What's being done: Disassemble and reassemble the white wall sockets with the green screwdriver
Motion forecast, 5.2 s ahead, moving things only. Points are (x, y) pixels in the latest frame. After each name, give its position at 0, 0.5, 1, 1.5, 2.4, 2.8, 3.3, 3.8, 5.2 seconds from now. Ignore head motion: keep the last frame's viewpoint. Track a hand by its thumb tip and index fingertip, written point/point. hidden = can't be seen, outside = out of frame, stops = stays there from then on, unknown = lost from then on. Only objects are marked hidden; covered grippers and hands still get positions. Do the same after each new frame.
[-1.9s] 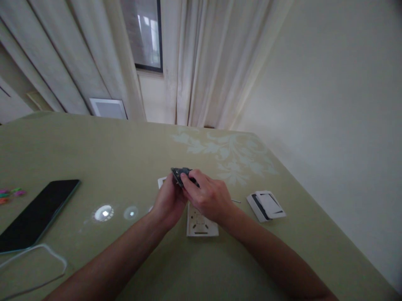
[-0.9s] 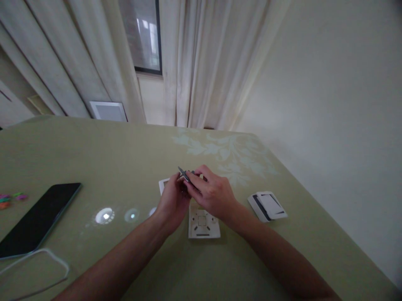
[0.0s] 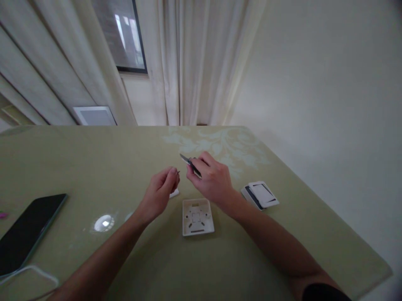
grey socket module with white face: (190, 165) (192, 161) (192, 169) (181, 174) (176, 173) stops
white empty mounting box: (197, 217) (197, 217) (197, 217) (201, 218) (140, 204) (116, 199) stops
white square cover frame: (173, 192) (167, 189) (162, 184) (149, 176) stops
white square cover frame: (263, 194) (263, 194) (263, 194) (263, 194) (259, 193) (213, 195) (204, 171) stops
dark switch unit in white box: (256, 198) (256, 198) (256, 198) (256, 198) (255, 198) (210, 217) (208, 213) (202, 234) (188, 236)
white rocker switch cap: hidden hidden hidden hidden hidden (213, 217) (212, 210) (206, 229) (193, 234)
white rocker switch cap: hidden hidden hidden hidden hidden (203, 211) (204, 207) (194, 234) (184, 242)
green-handled screwdriver: (203, 170) (209, 167) (207, 165) (199, 173) hidden hidden hidden (240, 206) (216, 213)
small metal screws: (178, 172) (165, 186) hidden hidden hidden hidden hidden hidden hidden
left hand: (178, 168)/(174, 187) (164, 191)/(168, 190) (161, 194)/(165, 187) (207, 242)/(212, 204) unknown
right hand: (188, 165)/(190, 168) (194, 161)/(196, 167) (193, 164)/(197, 169) (187, 174)/(193, 183) (253, 200)/(260, 191) (210, 212)/(213, 184) (202, 173)/(206, 167) (251, 167)/(254, 196) (215, 202)/(226, 203)

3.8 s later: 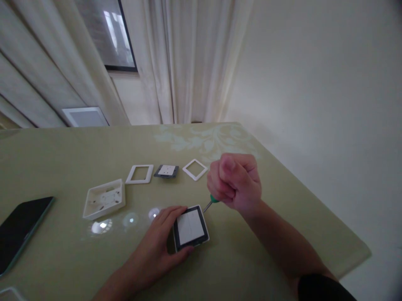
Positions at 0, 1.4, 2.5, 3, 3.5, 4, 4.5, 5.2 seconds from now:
dark switch unit in white box: (190, 228) (179, 231) (184, 235) stops
white rocker switch cap: (195, 224) (183, 229) (188, 235) stops
white rocker switch cap: (184, 229) (175, 237) hidden hidden hidden hidden hidden hidden
green-handled screwdriver: (214, 198) (199, 207) (230, 226) (232, 231) (227, 222) (230, 228) (229, 230) (226, 216)
left hand: (186, 243)/(189, 210) (186, 238)/(187, 211) (193, 243)/(192, 220) stops
right hand: (223, 159)/(230, 188) (196, 196)/(210, 197) (230, 237)/(245, 237) (229, 240)/(245, 242) (228, 236)/(236, 227) (226, 242)/(242, 240) (228, 240)/(240, 235) (225, 230)/(234, 222)

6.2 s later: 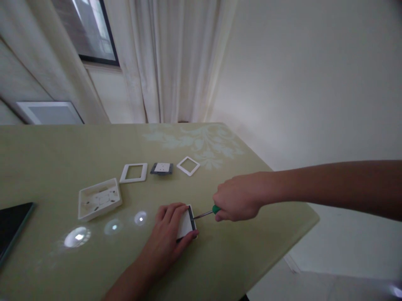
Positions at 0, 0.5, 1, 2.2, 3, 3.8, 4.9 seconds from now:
dark switch unit in white box: (185, 223) (183, 223) (190, 226) (190, 227) (185, 227) (187, 227) (179, 231)
white rocker switch cap: (188, 222) (187, 222) (192, 224) (185, 191) (179, 184) stops
white rocker switch cap: hidden hidden hidden (183, 227) (178, 233) (181, 233) (170, 186)
green-handled screwdriver: (216, 209) (221, 205) (212, 218) (228, 219) (214, 215) (213, 210) (219, 203)
left hand: (192, 227)/(189, 208) (192, 228)/(188, 208) (195, 231)/(193, 210) (188, 195)/(192, 182) (190, 236)/(190, 207) (192, 233)/(190, 208) (170, 198)/(171, 187)
right hand: (217, 220)/(227, 212) (219, 217)/(228, 213) (211, 228)/(219, 225) (226, 228)/(231, 228) (217, 223)/(220, 218) (213, 217)/(219, 221) (219, 207)/(211, 205)

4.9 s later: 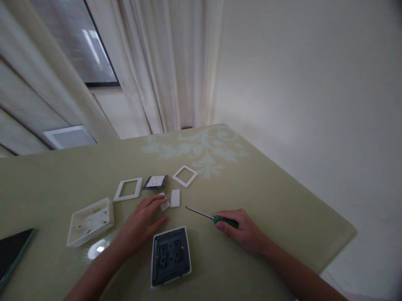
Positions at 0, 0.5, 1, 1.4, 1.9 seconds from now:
dark switch unit in white box: (171, 256) (171, 256) (171, 256) (162, 245) (162, 246)
green-handled screwdriver: (217, 219) (217, 216) (185, 207) (175, 202) (172, 208)
left hand: (165, 214)/(167, 201) (173, 206)/(176, 202) (164, 225)/(169, 215) (165, 260)/(163, 224) (164, 263)/(162, 225)
right hand: (216, 224)/(210, 221) (222, 222)/(215, 212) (177, 200)/(186, 189) (163, 204)/(164, 198) (163, 207)/(163, 203)

